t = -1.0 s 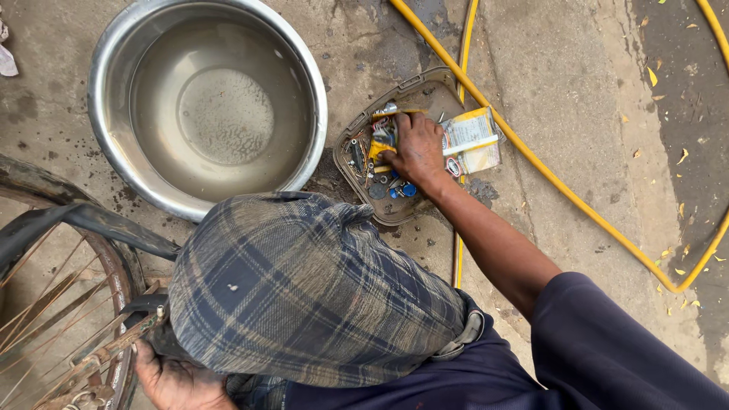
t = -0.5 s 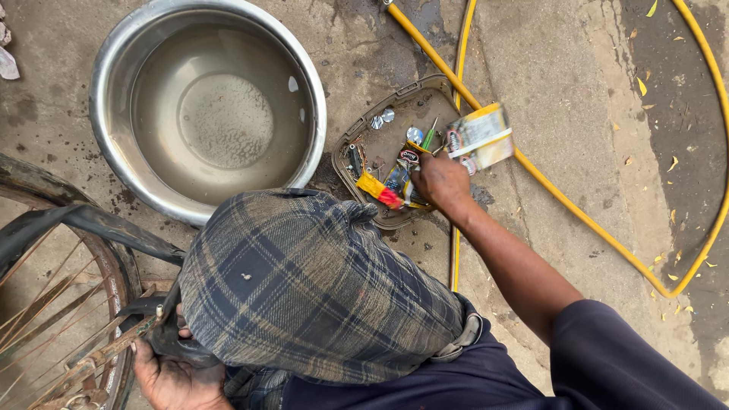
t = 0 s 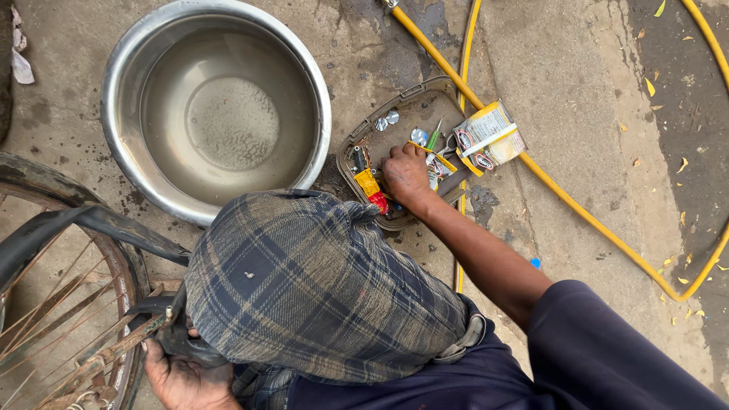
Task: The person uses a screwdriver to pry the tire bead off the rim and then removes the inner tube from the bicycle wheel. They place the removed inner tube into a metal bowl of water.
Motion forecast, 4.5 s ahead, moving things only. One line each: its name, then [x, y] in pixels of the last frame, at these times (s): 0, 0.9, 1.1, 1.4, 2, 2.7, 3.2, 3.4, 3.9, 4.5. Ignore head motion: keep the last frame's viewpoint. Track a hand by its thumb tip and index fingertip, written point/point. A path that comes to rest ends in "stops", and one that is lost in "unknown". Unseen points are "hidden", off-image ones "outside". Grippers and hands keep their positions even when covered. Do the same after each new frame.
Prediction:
yellow glue tube with red cap: [371, 189] [379, 192] [386, 195] [386, 195] [391, 189] [387, 195] stops
black rubber inner tube: [118, 228] [122, 228] [121, 226] [123, 226] [124, 226] [122, 223] [119, 221] [122, 220] [123, 219] [130, 210]
left hand: [144, 342]/[171, 311] [156, 342]/[174, 318] [157, 336]/[170, 320] [161, 340]/[177, 318] [163, 339]/[183, 320] [168, 338]/[181, 319] [165, 335]/[185, 312] [167, 334]/[188, 309] [173, 335]/[192, 310] [239, 306]/[224, 295]
right hand: [388, 175]/[390, 169] [387, 162]/[382, 165] [394, 153]/[393, 154] [372, 164]/[371, 161] [399, 164]/[399, 158] [393, 150]/[392, 146] [368, 154]/[372, 151] [373, 153]/[375, 149] [377, 152]/[381, 144] [406, 126]/[401, 131]

